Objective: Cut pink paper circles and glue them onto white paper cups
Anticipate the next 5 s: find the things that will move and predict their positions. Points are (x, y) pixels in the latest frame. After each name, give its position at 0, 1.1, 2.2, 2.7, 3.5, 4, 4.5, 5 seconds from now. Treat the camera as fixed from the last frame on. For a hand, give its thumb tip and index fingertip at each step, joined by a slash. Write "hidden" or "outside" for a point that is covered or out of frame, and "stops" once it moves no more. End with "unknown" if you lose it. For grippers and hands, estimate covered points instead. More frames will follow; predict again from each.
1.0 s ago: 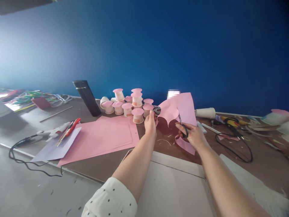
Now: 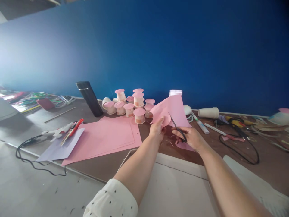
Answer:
pink paper sheet with curved cutouts: (170, 112) (177, 114) stops
right hand: (172, 131)/(170, 130) (172, 131)/(171, 131) (172, 132)/(171, 132) (173, 130)/(173, 134) (173, 130)/(175, 135) (174, 130)/(174, 134) stops

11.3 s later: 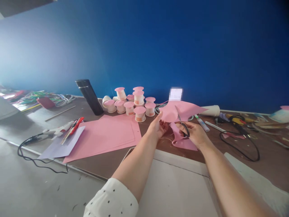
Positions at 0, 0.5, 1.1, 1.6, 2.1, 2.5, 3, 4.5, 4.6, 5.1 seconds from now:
black-handled scissors: (182, 124) (176, 124) (177, 125) (177, 125) stops
pink paper sheet with curved cutouts: (179, 112) (176, 113) stops
right hand: (176, 125)/(175, 124) (170, 126)/(170, 128) (171, 129)/(171, 128) (172, 129)/(172, 127) (174, 127)/(175, 129) (173, 127)/(173, 129) (174, 127)/(177, 132) (174, 127)/(178, 132) (174, 127)/(177, 131) (174, 127)/(175, 128)

